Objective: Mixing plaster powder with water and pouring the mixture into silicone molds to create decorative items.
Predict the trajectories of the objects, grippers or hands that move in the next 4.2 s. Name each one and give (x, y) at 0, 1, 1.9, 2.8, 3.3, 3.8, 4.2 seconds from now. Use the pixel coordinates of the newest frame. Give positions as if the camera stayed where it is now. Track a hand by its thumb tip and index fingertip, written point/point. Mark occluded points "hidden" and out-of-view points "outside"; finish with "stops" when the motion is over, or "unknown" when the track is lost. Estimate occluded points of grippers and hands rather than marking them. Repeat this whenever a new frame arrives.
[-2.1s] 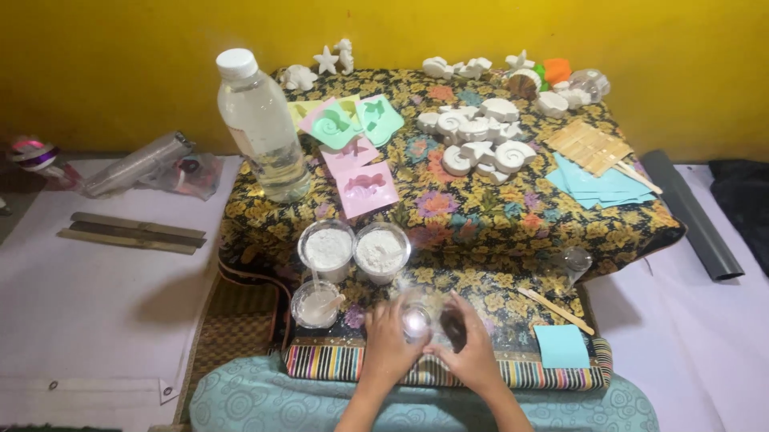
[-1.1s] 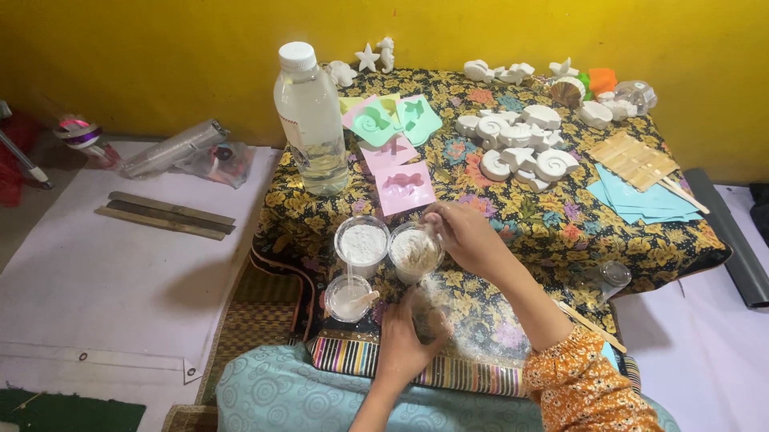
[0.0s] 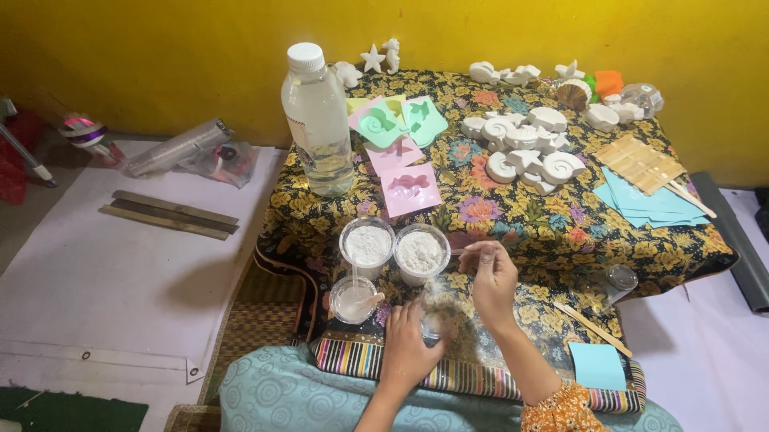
clear plastic mixing cup: (435, 318) (433, 315) (433, 308) (421, 303) (425, 305) stops
clear plastic spoon: (447, 252) (461, 262) (475, 284) (443, 249) (446, 246) (454, 267) (458, 297)
left hand: (447, 335)/(421, 297) (446, 330)/(411, 290) (444, 328)/(413, 292) (435, 320)/(406, 285) (443, 324)/(412, 294) (444, 327)/(413, 290) (443, 330)/(413, 290)
right hand: (485, 245)/(467, 251) (516, 257)/(496, 262) (537, 279)/(509, 284) (487, 238)/(466, 247) (493, 237)/(473, 243) (515, 258)/(494, 265) (514, 285)/(491, 297)

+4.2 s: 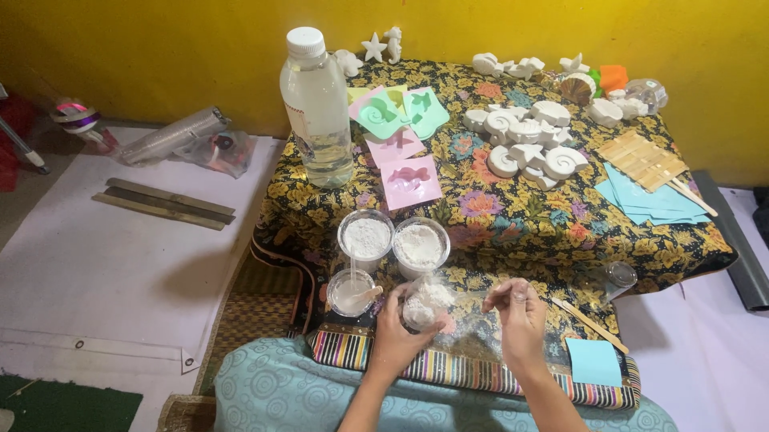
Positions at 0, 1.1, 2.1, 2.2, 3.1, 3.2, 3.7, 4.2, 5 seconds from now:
clear plastic spoon: (460, 294) (434, 297) (447, 245) (447, 244) (453, 291) (451, 296) (432, 307) (447, 295) (450, 237)
right hand: (517, 282)/(494, 294) (445, 300)/(441, 296) (484, 233)/(466, 242) (488, 232)/(468, 242) (518, 267)/(493, 280) (510, 269)/(487, 284) (454, 319)/(440, 313) (479, 285)/(464, 292) (477, 255)/(493, 227)

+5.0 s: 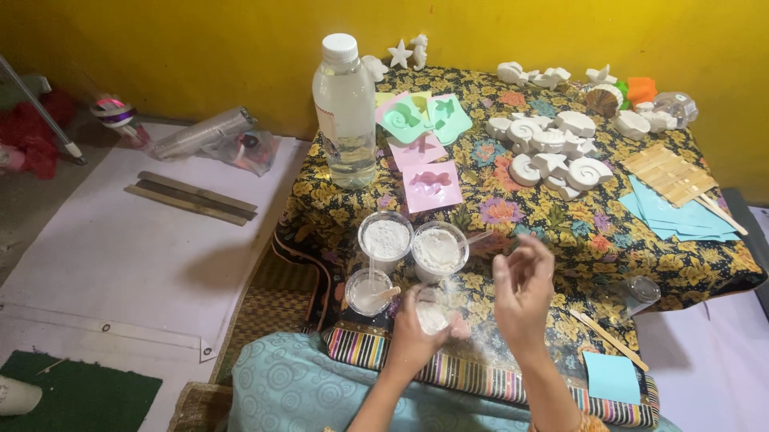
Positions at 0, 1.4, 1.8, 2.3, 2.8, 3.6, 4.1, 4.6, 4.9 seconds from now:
clear plastic water bottle: (346, 118) (353, 112) (361, 116) (572, 255) (564, 367) (555, 350) (556, 351) (552, 348) (545, 353)
white bottle cap: (339, 48) (348, 49) (364, 42) (635, 168) (582, 334) (610, 326) (600, 332) (601, 310) (474, 309)
left hand: (450, 330)/(424, 281) (430, 356)/(421, 319) (438, 348)/(408, 302) (446, 339)/(423, 296) (587, 341)/(576, 282) (603, 349)/(621, 307) (650, 378)/(626, 312) (619, 326)/(625, 289) (464, 301)/(496, 301)
right hand: (499, 263)/(517, 236) (325, 129)/(390, 74) (336, 132)/(374, 67) (554, 284)/(564, 185) (553, 401)/(568, 313) (530, 383)/(561, 307) (524, 377)/(551, 316) (515, 377)/(559, 320) (516, 378)/(544, 323)

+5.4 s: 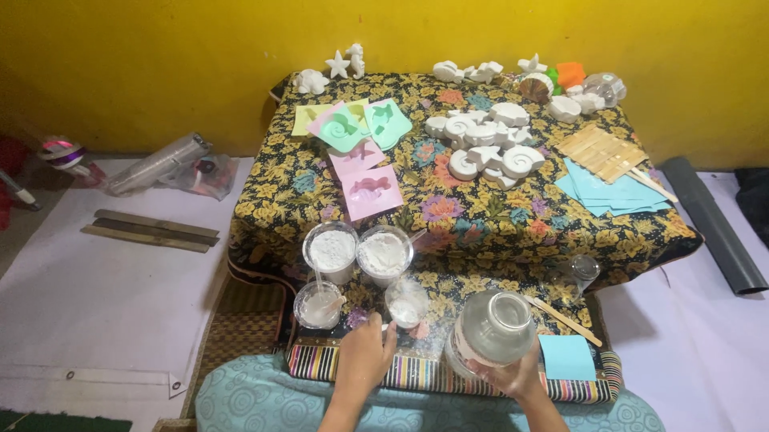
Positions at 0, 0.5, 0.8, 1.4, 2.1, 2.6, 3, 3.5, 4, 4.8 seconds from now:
clear plastic mixing cup: (406, 304) (406, 304) (404, 305) (408, 309) (449, 320) (454, 324) (465, 312) (454, 317) (442, 323) (437, 316)
clear plastic water bottle: (490, 335) (488, 333) (487, 333) (493, 327) (527, 342) (529, 340) (524, 327) (510, 245) (284, 120) (289, 117)
white bottle cap: (383, 328) (360, 319) stops
left hand: (391, 324)/(379, 334) (415, 324)/(376, 298) (422, 319)/(392, 293) (430, 327)/(400, 292) (454, 328)/(435, 289) (469, 334)/(439, 292) (480, 329)/(454, 291) (461, 337)/(448, 301) (461, 337)/(451, 299) (456, 325)/(444, 300)
right hand: (469, 365)/(503, 313) (469, 363)/(519, 323) (467, 362)/(497, 314) (478, 361)/(508, 301) (544, 395)/(523, 306) (546, 390)/(525, 305) (540, 374)/(518, 287) (495, 288)/(502, 197) (266, 148)/(300, 66) (273, 141)/(300, 82)

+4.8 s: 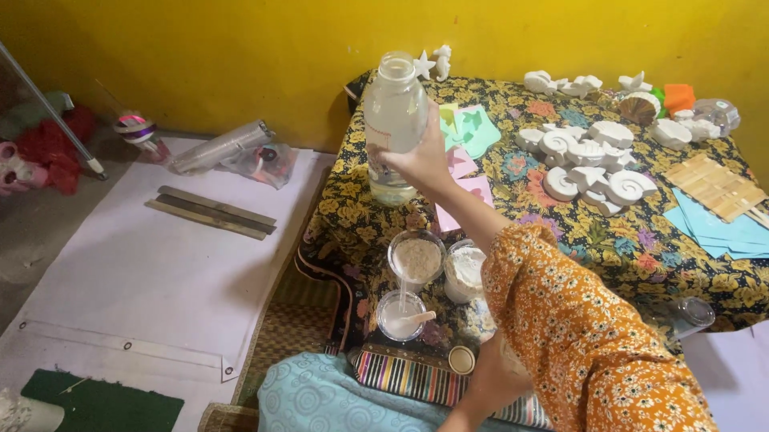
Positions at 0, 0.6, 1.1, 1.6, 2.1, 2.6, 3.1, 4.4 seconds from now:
clear plastic mixing cup: (511, 354) (519, 350) (525, 345) (509, 340) (493, 335) (506, 353) (513, 362) (515, 366)
wooden stirring stick: (418, 318) (418, 318) (416, 313) (413, 310) (478, 301) (518, 360) (528, 362) (532, 368)
left hand: (543, 373)/(526, 340) (543, 377)/(524, 334) (533, 406)/(504, 357) (523, 374)/(497, 322) (509, 357)/(485, 312) (526, 375)/(507, 329) (525, 386)/(509, 328) (535, 383)/(514, 327)
right hand: (370, 152)/(406, 92) (390, 173)/(446, 94) (428, 326)/(422, 306) (428, 317)/(420, 308) (522, 290)/(509, 286) (532, 373)/(522, 362) (555, 378)/(541, 371) (554, 384)/(544, 375)

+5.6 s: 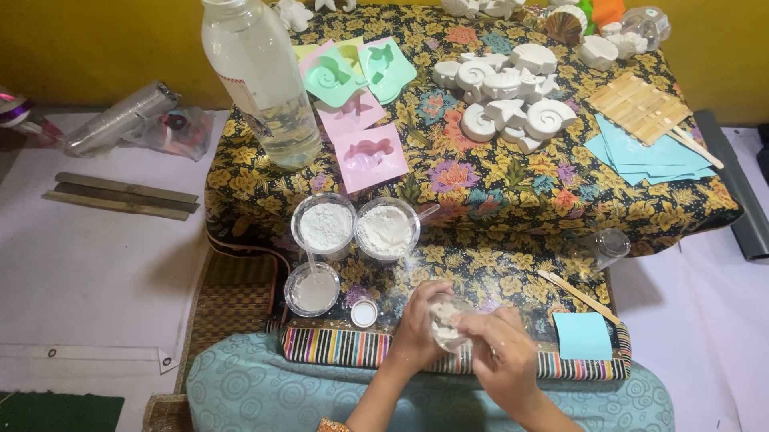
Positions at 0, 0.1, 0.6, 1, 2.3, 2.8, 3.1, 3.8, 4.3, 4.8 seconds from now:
clear plastic mixing cup: (451, 320) (447, 320) (446, 320) (447, 321) (442, 321) (439, 320) (431, 309) (429, 302) (436, 294) (449, 313)
clear plastic water bottle: (262, 84) (262, 84) (262, 84) (262, 84) (262, 84) (262, 84) (262, 84) (273, 74) (488, 56) (567, 331)
wooden stirring stick: (454, 322) (452, 328) (447, 327) (455, 305) (452, 316) (451, 308) (440, 315) (438, 302) (437, 295) (453, 311)
left hand: (471, 327)/(445, 280) (465, 329)/(445, 283) (472, 330)/(445, 281) (474, 331)/(449, 283) (468, 325)/(441, 283) (459, 324)/(437, 284) (456, 319)/(424, 278) (451, 319)/(425, 268) (451, 314)/(427, 270) (469, 328)/(442, 279)
right hand: (474, 332)/(459, 325) (472, 342)/(456, 336) (468, 329)/(453, 336) (478, 320)/(470, 318) (473, 325)/(463, 323) (483, 326)/(465, 319) (452, 327)/(453, 311) (261, 108)/(281, 34) (468, 112)/outside (565, 375)/(559, 280)

